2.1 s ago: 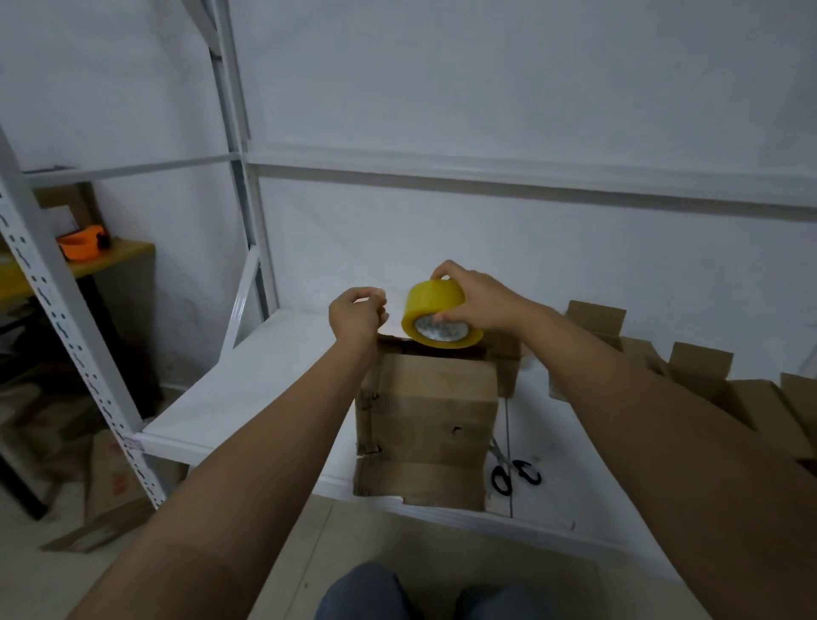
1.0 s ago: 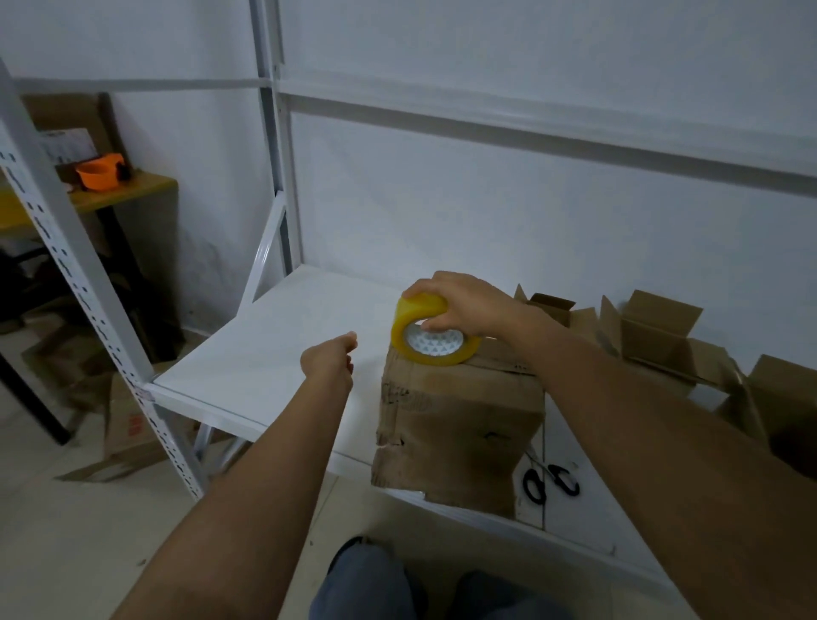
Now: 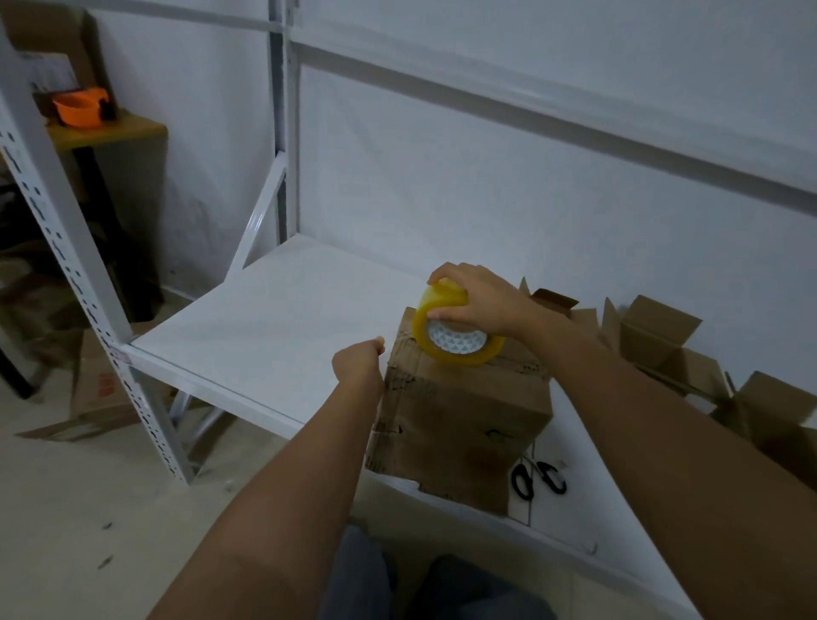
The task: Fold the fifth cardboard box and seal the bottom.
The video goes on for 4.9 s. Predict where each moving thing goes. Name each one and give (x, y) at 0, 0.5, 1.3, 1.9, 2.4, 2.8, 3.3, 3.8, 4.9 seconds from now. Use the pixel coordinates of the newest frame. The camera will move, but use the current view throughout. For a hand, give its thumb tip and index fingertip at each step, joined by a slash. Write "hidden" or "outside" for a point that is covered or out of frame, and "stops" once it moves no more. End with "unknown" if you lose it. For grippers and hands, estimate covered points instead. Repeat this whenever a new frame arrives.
yellow tape roll: (457, 323) (453, 325) (457, 326) (511, 344) (503, 332) (572, 358) (621, 408) (604, 439) (503, 431)
worn brown cardboard box: (460, 413) (460, 413) (461, 414) (468, 419) (469, 414) (470, 414) (479, 424) (478, 421) (408, 378)
left hand: (383, 341)/(377, 345) (392, 345)/(389, 362) (428, 347)/(428, 317) (465, 362)/(446, 329) (458, 369)/(445, 329) (459, 370)/(447, 329) (467, 375)/(457, 335) (463, 376)/(457, 335) (473, 402)/(464, 345)
right hand: (427, 310)/(425, 282) (423, 309)/(429, 286) (441, 303)/(434, 279) (472, 329)/(479, 306) (498, 318)/(511, 287) (555, 345)/(549, 303) (591, 404)/(569, 357) (579, 428)/(561, 380) (476, 409)/(480, 362)

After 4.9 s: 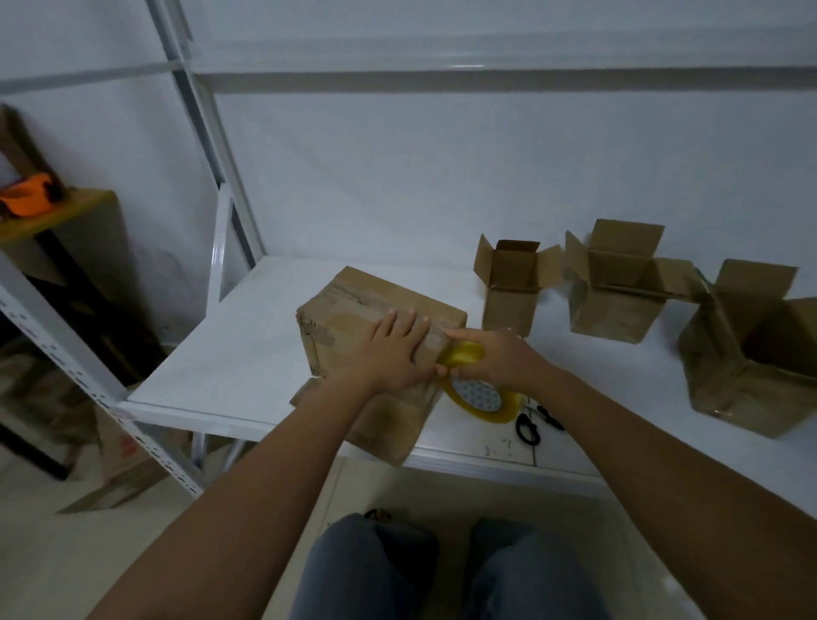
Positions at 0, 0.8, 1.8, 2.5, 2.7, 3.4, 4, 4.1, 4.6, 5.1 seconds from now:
yellow tape roll: (480, 382) (437, 389) (423, 400) (418, 410) stops
worn brown cardboard box: (377, 358) (388, 328) (389, 316) (399, 319) stops
black-handled scissors: (534, 419) (534, 419) (534, 419) (534, 419) (534, 419) (525, 412) (516, 419) (509, 409) (473, 389) (465, 385)
left hand: (443, 363)/(425, 312) (411, 334)/(415, 315) (408, 324)/(408, 302) (402, 333)/(407, 309) (413, 359)/(407, 308) (414, 366)/(399, 317) (406, 367)/(394, 330) (401, 371)/(388, 337) (412, 375)/(387, 363) (402, 389)/(396, 376)
right hand: (449, 369)/(444, 324) (446, 349)/(436, 334) (424, 373)/(426, 367) (420, 397)/(423, 377) (420, 398)/(420, 380) (529, 425)/(539, 410) (510, 435)/(524, 419) (498, 428)/(515, 410) (466, 409)/(485, 397) (458, 396)/(467, 392)

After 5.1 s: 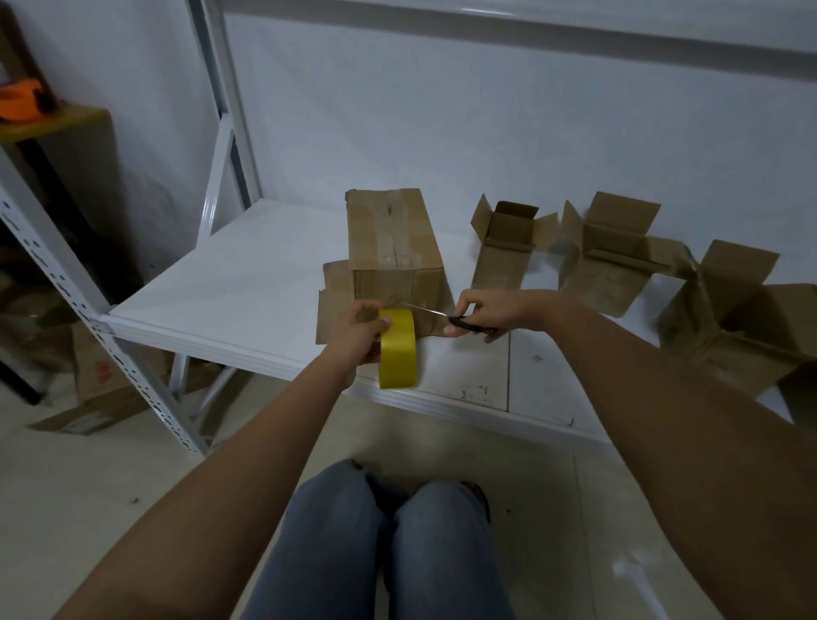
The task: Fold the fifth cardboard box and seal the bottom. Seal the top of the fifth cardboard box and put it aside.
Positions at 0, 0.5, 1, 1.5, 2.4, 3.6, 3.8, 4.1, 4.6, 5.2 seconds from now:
yellow tape roll: (397, 348) (385, 358) (381, 357) (379, 356) (386, 376) (443, 393) (447, 376) (446, 355) (497, 336) (525, 332)
black-handled scissors: (451, 318) (439, 310) (430, 305) (426, 299) (455, 349) (486, 379) stops
left hand: (388, 320)/(384, 308) (380, 318)/(379, 312) (378, 314)/(378, 310) (377, 307)/(376, 308) (385, 334)/(388, 326) (451, 404)/(421, 339) (468, 387)/(436, 327) (454, 351)/(427, 314) (444, 369)/(442, 354) (409, 338)/(415, 324)
right hand: (442, 329)/(451, 328) (433, 322)/(442, 328) (422, 316)/(434, 318) (422, 310)/(427, 308) (450, 361)/(463, 350) (481, 364)/(476, 366) (488, 351)/(487, 352) (476, 365)/(491, 335) (495, 350)/(484, 324) (464, 293)/(461, 265)

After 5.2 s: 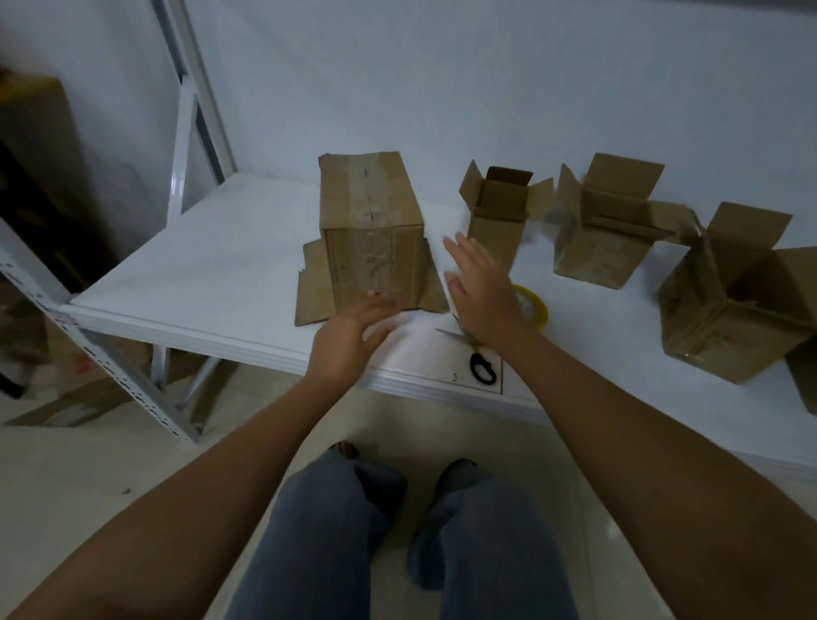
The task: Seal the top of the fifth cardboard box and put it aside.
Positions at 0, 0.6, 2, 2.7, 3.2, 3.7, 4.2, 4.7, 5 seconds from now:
yellow tape roll: (523, 309) (523, 309) (507, 313) (475, 332) (440, 355) (439, 307) (482, 259) (484, 253) (472, 248)
worn brown cardboard box: (370, 233) (365, 237) (361, 256) stops
left hand: (392, 320)/(398, 305) (378, 236)/(369, 215) (398, 267)/(400, 231) (420, 267)/(433, 258) (390, 302)/(395, 307) (316, 277)/(316, 273) (280, 240)/(284, 246) (274, 265)/(275, 273) (271, 260)/(275, 267)
right hand: (451, 268)/(447, 238) (385, 226)/(377, 213) (483, 344)/(489, 300) (455, 339)/(478, 294) (416, 374)/(438, 315) (398, 336)/(415, 264) (442, 289)/(447, 210) (459, 272)/(461, 228) (446, 261)/(445, 224)

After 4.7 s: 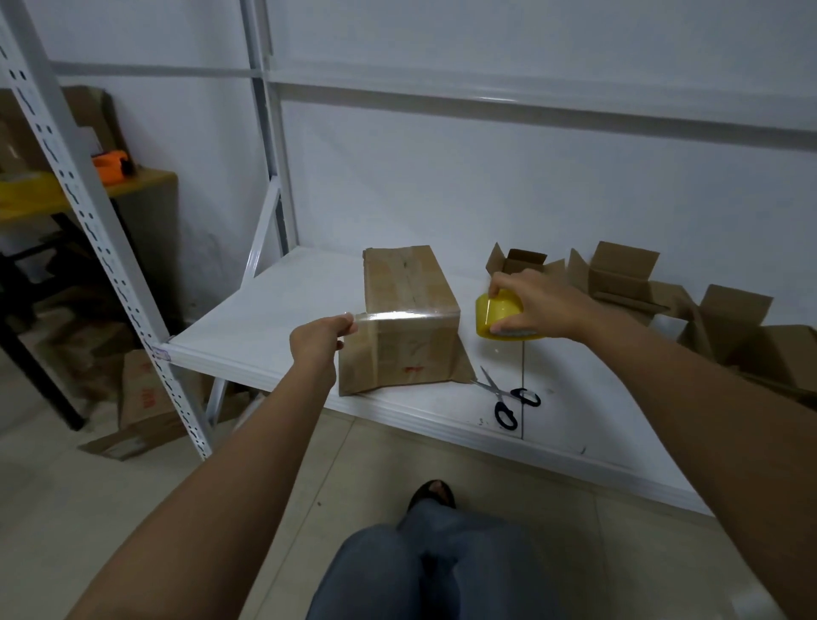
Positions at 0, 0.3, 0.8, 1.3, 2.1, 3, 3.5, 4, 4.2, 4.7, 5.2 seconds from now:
yellow tape roll: (508, 316) (496, 309) (485, 312) (477, 327) (478, 333) (424, 345) (419, 347) (394, 359) (390, 357) (394, 345) (393, 351)
worn brown cardboard box: (408, 317) (408, 317) (408, 317) (408, 317) (408, 311) (376, 297) (381, 293) (402, 303) (415, 308) (426, 302) (425, 300)
left hand: (352, 317)/(350, 323) (347, 313)/(349, 319) (343, 310)/(348, 312) (343, 328)/(349, 327) (374, 313)/(379, 311) (368, 306)/(363, 290) (403, 312)/(389, 301) (379, 316)/(388, 297) (385, 313)/(395, 296) (386, 291)/(399, 278) (385, 294)/(398, 275)
right hand: (489, 328)/(491, 296) (478, 320)/(478, 292) (471, 323)/(459, 296) (462, 331)/(436, 299) (458, 333)/(432, 302) (397, 335)/(397, 290) (406, 334)/(419, 301) (375, 339)/(387, 334) (389, 332)/(392, 321) (393, 318)/(391, 325) (392, 325)/(395, 326)

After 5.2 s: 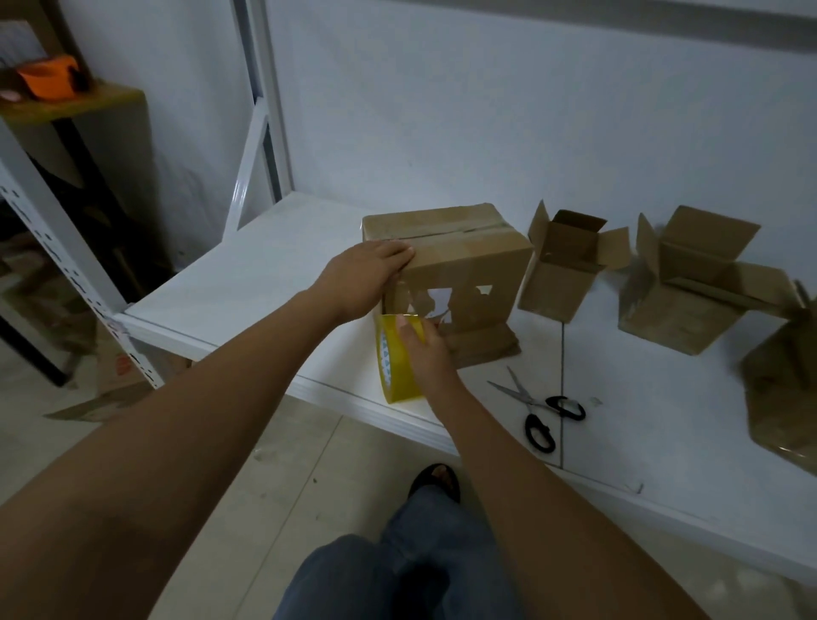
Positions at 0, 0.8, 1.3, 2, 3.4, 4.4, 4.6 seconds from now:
yellow tape roll: (402, 358) (409, 358) (409, 358) (416, 398) (379, 370) stops
black-handled scissors: (539, 408) (539, 408) (538, 410) (488, 372) (429, 316) (431, 309) (431, 309)
left hand: (394, 270)/(412, 244) (491, 362)/(491, 321) (497, 426)/(483, 390) (416, 320)/(421, 315) (374, 322)/(377, 315) stops
right hand: (402, 314)/(406, 311) (515, 410)/(520, 391) (535, 427)/(551, 404) (467, 387)/(488, 368) (421, 326)/(421, 325) (424, 316)/(426, 321) (424, 318)/(428, 321)

